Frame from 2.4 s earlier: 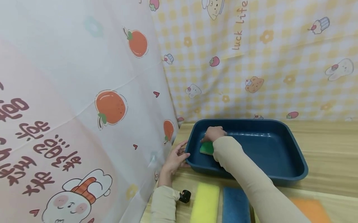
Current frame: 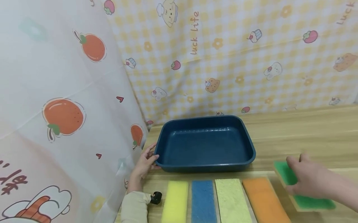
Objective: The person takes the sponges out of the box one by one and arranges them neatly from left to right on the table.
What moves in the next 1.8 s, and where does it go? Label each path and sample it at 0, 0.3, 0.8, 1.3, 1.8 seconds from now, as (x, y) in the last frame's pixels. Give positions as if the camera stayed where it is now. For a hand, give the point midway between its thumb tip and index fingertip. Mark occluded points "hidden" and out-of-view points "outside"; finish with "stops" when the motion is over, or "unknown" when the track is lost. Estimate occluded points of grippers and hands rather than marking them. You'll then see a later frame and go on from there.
green sponge: (275, 178) (299, 196) (299, 198) stops

